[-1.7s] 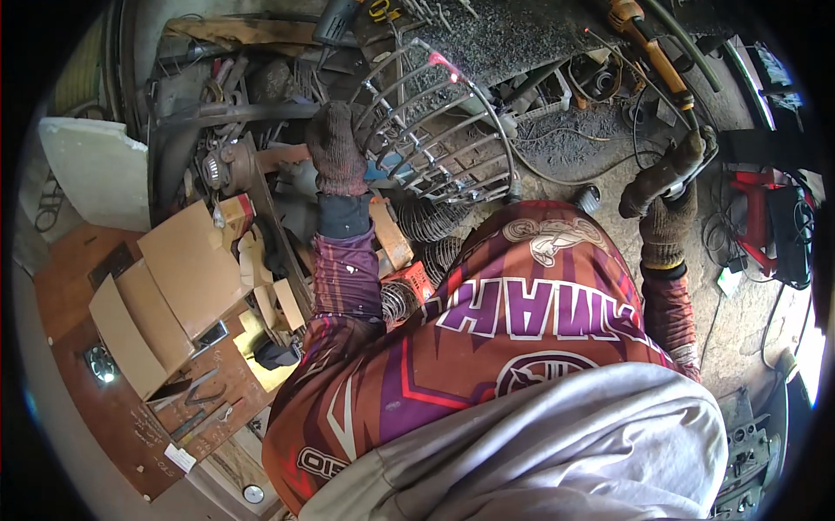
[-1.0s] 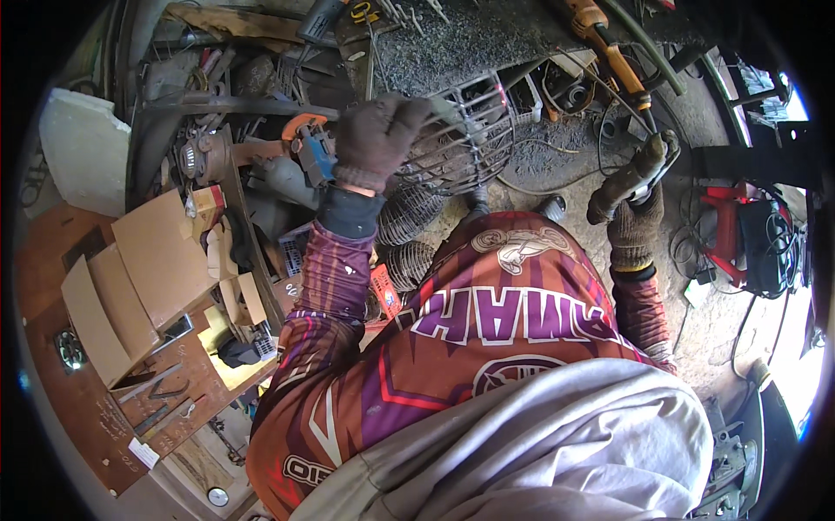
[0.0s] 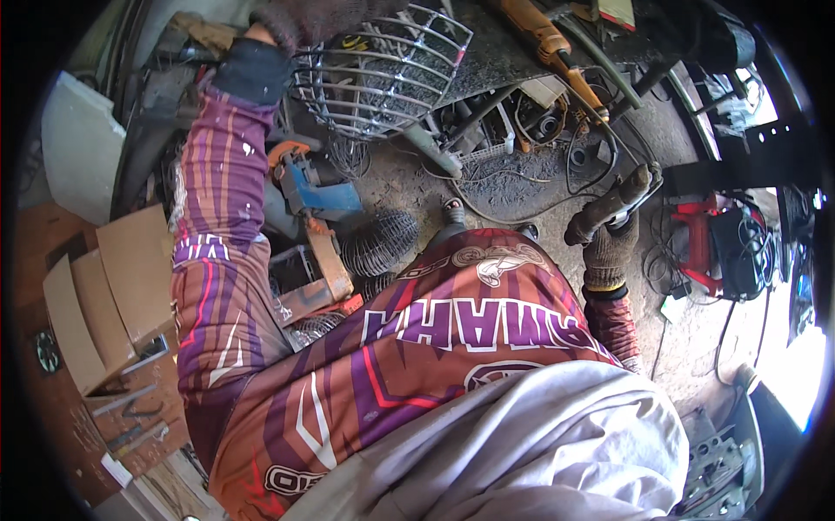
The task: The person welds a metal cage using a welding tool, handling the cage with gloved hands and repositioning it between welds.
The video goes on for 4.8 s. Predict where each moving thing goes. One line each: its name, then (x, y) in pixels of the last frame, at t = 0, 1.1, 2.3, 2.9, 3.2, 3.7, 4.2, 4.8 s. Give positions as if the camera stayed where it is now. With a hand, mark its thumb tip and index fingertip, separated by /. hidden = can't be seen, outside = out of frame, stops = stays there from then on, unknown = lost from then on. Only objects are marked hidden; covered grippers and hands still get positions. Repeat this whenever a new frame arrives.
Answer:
curved metal wire cage: (378, 68) (444, 39) stops
welding electrode holder: (614, 203) (649, 204) (661, 224) (664, 211) (667, 209) (648, 254) stops
left hand: (393, 3)/(383, 10) (509, 63)/(500, 37) (387, 52)/(382, 52) (377, 28)/(379, 28) outside/(453, 1) (417, 23)/(421, 23) (415, 21)/(420, 18) (414, 21)/(415, 19)
right hand: (590, 207)/(614, 189) (622, 204)/(652, 192) (626, 209)/(673, 205) (629, 204)/(664, 191) (627, 208)/(670, 198) (615, 236)/(658, 235) stops

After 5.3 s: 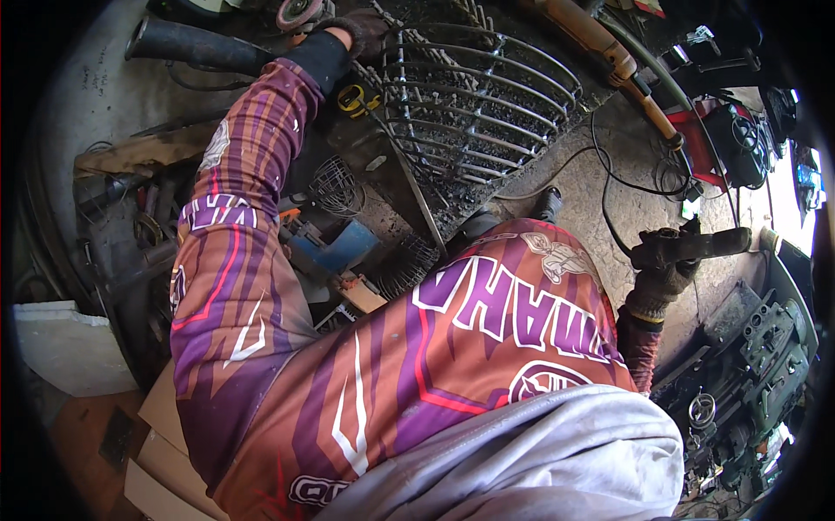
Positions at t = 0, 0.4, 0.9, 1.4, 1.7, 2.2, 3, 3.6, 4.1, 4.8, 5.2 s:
welding electrode holder: (693, 246) (698, 247) (699, 229) (694, 242) (690, 245) (688, 254) (690, 241) (686, 237) (683, 229) (686, 230) (689, 212)
thin metal rod: (398, 156) (398, 156) hidden hidden hidden hidden (451, 134) (472, 124) (455, 117) hidden hidden
left hand: (372, 44)/(377, 35) (366, 32)/(358, 29) (353, 104)/(348, 84) (366, 97)/(367, 84) (378, 89)/(369, 79) (357, 106)/(343, 80) (420, 206)/(450, 179) (445, 197)/(474, 169) (433, 191)/(462, 161) (385, 131)/(381, 111) (448, 181)/(413, 143)
right hand: (669, 244)/(689, 223) (673, 244)/(691, 220) (675, 233)/(695, 201) (668, 243)/(690, 215) (668, 245)/(686, 219) (665, 254)/(672, 242) (663, 243)/(680, 213) (659, 242)/(675, 214) (658, 232)/(673, 202) (657, 237)/(669, 220) (662, 221)/(677, 193)

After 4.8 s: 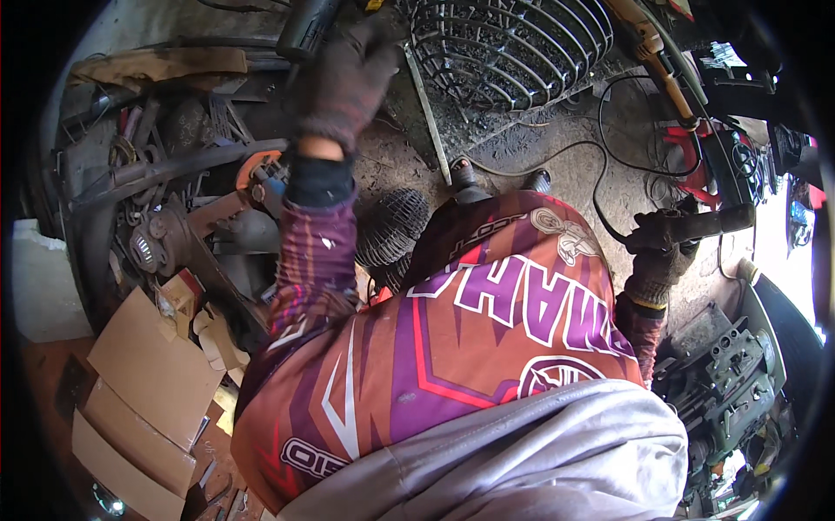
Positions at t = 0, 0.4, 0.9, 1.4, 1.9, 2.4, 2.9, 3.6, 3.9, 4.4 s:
welding electrode holder: (694, 225) (701, 205) (707, 204) (703, 211) (721, 204) (735, 218) (654, 246) (599, 228) (570, 207) (589, 199)
left hand: (399, 52)/(398, 33) (456, 120)/(425, 74) (453, 123)/(442, 85) (453, 125)/(448, 108) (463, 116)/(455, 112) (324, 178)/(331, 162) (456, 303)/(456, 302) (431, 245)/(429, 243) (404, 205)/(404, 205) (401, 169)/(399, 170)
right hand: (665, 225)/(677, 212) (674, 208)/(691, 186) (680, 205)/(702, 176) (678, 210)/(699, 189) (689, 201)/(708, 171) (724, 222)/(711, 199) (642, 260)/(649, 243) (598, 239)/(598, 231) (569, 219)/(576, 214) (581, 216)/(592, 216)

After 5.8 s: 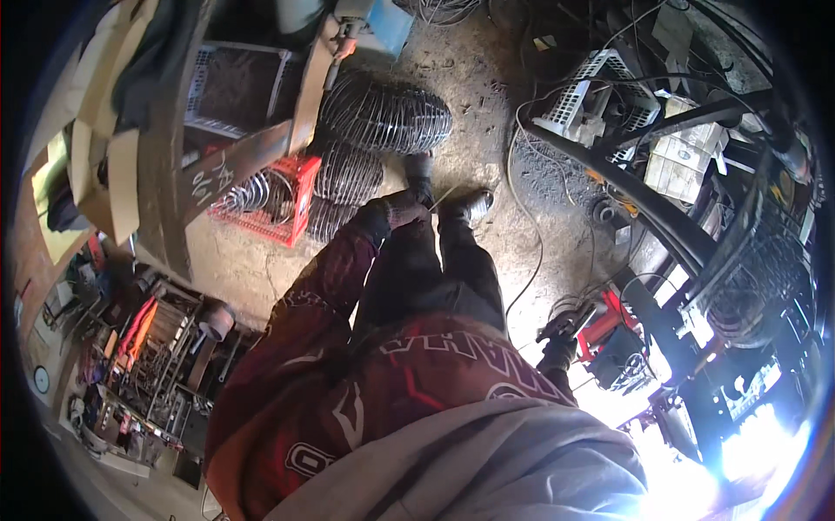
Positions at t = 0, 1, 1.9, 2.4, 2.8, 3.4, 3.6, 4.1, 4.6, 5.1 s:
curved metal wire cage: (754, 287) (754, 287) (754, 287) (754, 287) (754, 287) (726, 315) (721, 362) (717, 367) stops
welding electrode holder: (566, 322) (584, 346) (604, 377) (622, 406) (638, 408) (639, 408) (634, 416) (639, 417) (673, 424) (665, 414)
thin metal rod: (442, 199) hidden (667, 359) (734, 374) (749, 337) (731, 333) (728, 332) (714, 331) stops
left hand: (424, 215)/(426, 215) (496, 320)/(499, 317) (639, 364)/(627, 358) (719, 367)/(731, 359) (745, 325)/(763, 318) (739, 329)/(752, 310) (740, 366)/(749, 353) (678, 347)/(690, 328) (700, 311)/(720, 290) (716, 310)/(737, 288)
right hand: (557, 331)/(558, 330) (572, 352)/(579, 347) (593, 378)/(603, 372) (614, 400)/(630, 394) (633, 407)/(645, 394) (633, 406)/(648, 395) (629, 413)/(641, 400) (629, 418)/(646, 398) (656, 421)/(669, 406) (650, 416)/(658, 398)

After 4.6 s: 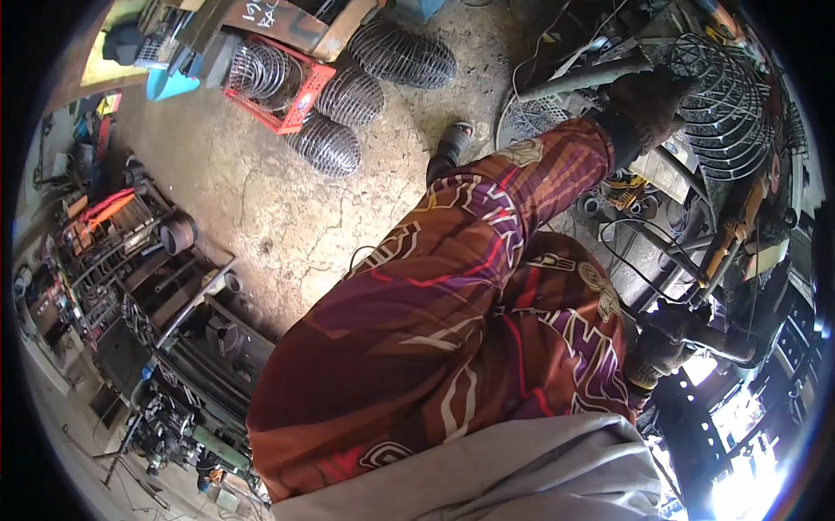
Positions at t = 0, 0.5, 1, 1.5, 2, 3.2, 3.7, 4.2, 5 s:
welding electrode holder: (698, 333) (679, 331) (635, 332) (593, 305) (575, 298) (545, 258) (522, 250) (525, 248) (539, 253)
thin metal rod: (691, 94) (692, 102) (692, 109) (651, 123) (656, 97) (674, 121) (672, 116) (672, 118) (668, 122)
left hand: (683, 128)/(688, 87) (691, 97)/(697, 69) (663, 107)/(675, 95) (617, 100)/(632, 96) (626, 76)/(642, 75) (654, 90)/(669, 96) (647, 81)/(664, 88) (646, 85)/(666, 92) (633, 105)/(650, 102)
right hand: (673, 324)/(685, 312) (660, 328)/(665, 311) (624, 309)/(637, 305) (590, 282)/(593, 282) (569, 280)/(579, 277) (542, 229)/(549, 236) (524, 224)/(531, 230) (525, 221)/(534, 229) (536, 231)/(541, 235)

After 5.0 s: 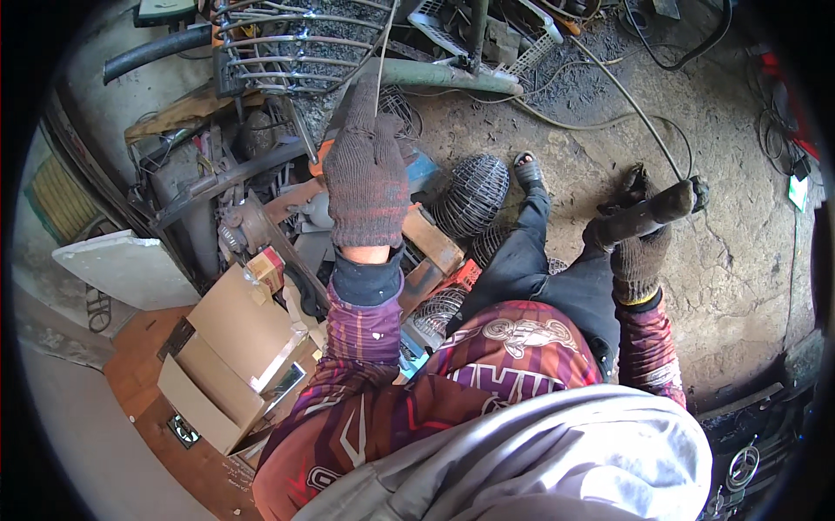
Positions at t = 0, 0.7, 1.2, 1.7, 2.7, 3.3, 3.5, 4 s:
welding electrode holder: (648, 214) (638, 217) (586, 170) (557, 145) (550, 138) stops
left hand: (386, 129)/(374, 92) (396, 125)/(382, 87) (394, 126)/(378, 83) (392, 126)/(373, 85) (388, 121)/(377, 83) (385, 123)/(375, 83) (386, 123)/(378, 85) (395, 138)/(393, 115)
right hand: (612, 219)/(631, 193) (595, 214)/(613, 191) (548, 171)/(562, 143) (526, 151)/(538, 122) (515, 152)/(540, 105) stops

